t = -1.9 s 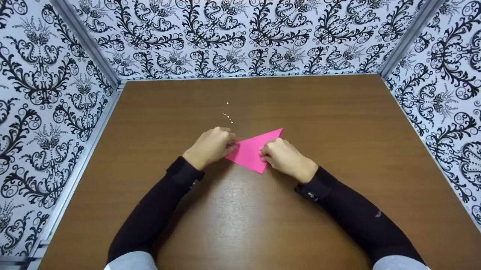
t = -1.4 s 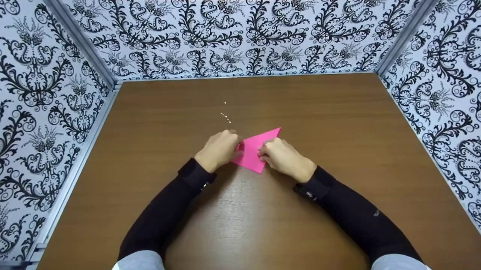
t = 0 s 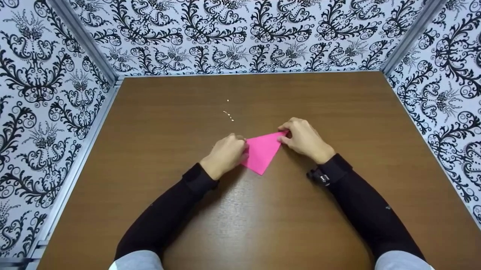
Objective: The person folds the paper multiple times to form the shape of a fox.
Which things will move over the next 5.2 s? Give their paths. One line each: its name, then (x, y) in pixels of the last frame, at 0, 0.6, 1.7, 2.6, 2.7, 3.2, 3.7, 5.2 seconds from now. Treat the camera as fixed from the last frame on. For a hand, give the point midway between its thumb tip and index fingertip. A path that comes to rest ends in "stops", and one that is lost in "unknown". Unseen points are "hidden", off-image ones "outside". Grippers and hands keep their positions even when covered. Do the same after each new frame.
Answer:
pink origami paper: (259, 151) (259, 150) (260, 133) (258, 122) (258, 122) (262, 130) (264, 136) (256, 129)
left hand: (247, 157) (247, 156) (257, 123) (255, 119) (255, 119) (261, 126) (265, 131) (256, 123)
right hand: (280, 136) (282, 135) (289, 122) (291, 116) (291, 116) (273, 122) (269, 130) (276, 126)

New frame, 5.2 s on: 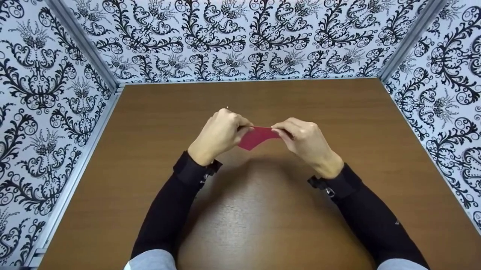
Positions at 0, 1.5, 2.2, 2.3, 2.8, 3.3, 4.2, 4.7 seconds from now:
pink origami paper: (256, 136) (235, 119) (247, 126) (250, 128) (260, 139) (261, 140) (265, 142) (265, 143)
left hand: (255, 129) (229, 114) (242, 122) (245, 125) (259, 135) (261, 136) (264, 137) (264, 139)
right hand: (275, 132) (292, 119) (283, 120) (280, 121) (270, 131) (269, 136) stops

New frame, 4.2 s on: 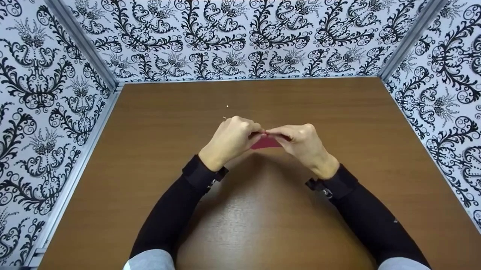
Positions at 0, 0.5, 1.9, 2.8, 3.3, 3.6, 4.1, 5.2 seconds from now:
pink origami paper: (265, 141) (265, 142) (264, 135) (272, 130) (273, 130) (270, 132) (268, 138) (259, 145)
left hand: (265, 136) (265, 138) (248, 128) (231, 118) (228, 113) (237, 116) (251, 126) (241, 136)
right hand: (271, 136) (271, 137) (280, 132) (287, 126) (287, 127) (285, 128) (280, 130) (271, 144)

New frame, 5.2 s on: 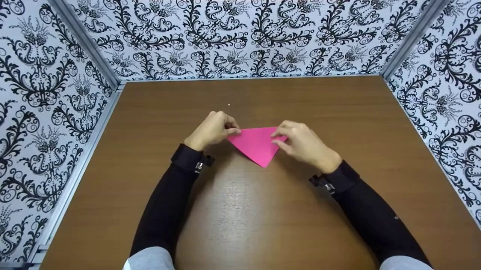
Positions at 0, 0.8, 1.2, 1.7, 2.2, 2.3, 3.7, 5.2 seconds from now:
left hand: (242, 134) (239, 137) (243, 137) (250, 149) (249, 152) stops
right hand: (273, 143) (268, 160) (268, 160) (268, 161) (268, 161) (268, 160) (266, 168) (265, 168)

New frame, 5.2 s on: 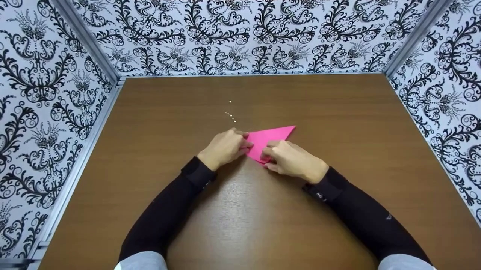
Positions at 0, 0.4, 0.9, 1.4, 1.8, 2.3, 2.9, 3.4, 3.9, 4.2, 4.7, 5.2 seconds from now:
left hand: (253, 151) (253, 151) (252, 151) (253, 151) (253, 150) (253, 151) (252, 150) (251, 149) (248, 146) (246, 145) stops
right hand: (266, 166) (266, 166) (266, 167) (267, 162) (265, 159) (265, 151) (262, 144) (261, 141) (259, 136) stops

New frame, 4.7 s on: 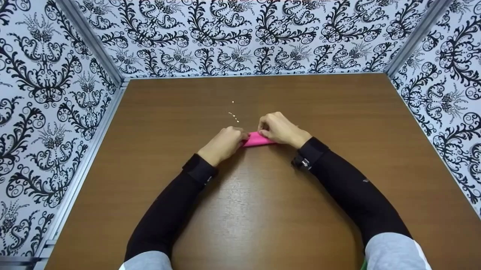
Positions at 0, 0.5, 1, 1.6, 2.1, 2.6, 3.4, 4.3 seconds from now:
left hand: (247, 144) (247, 145) (247, 145) (248, 144) (248, 143) (248, 143) (259, 143) (258, 147)

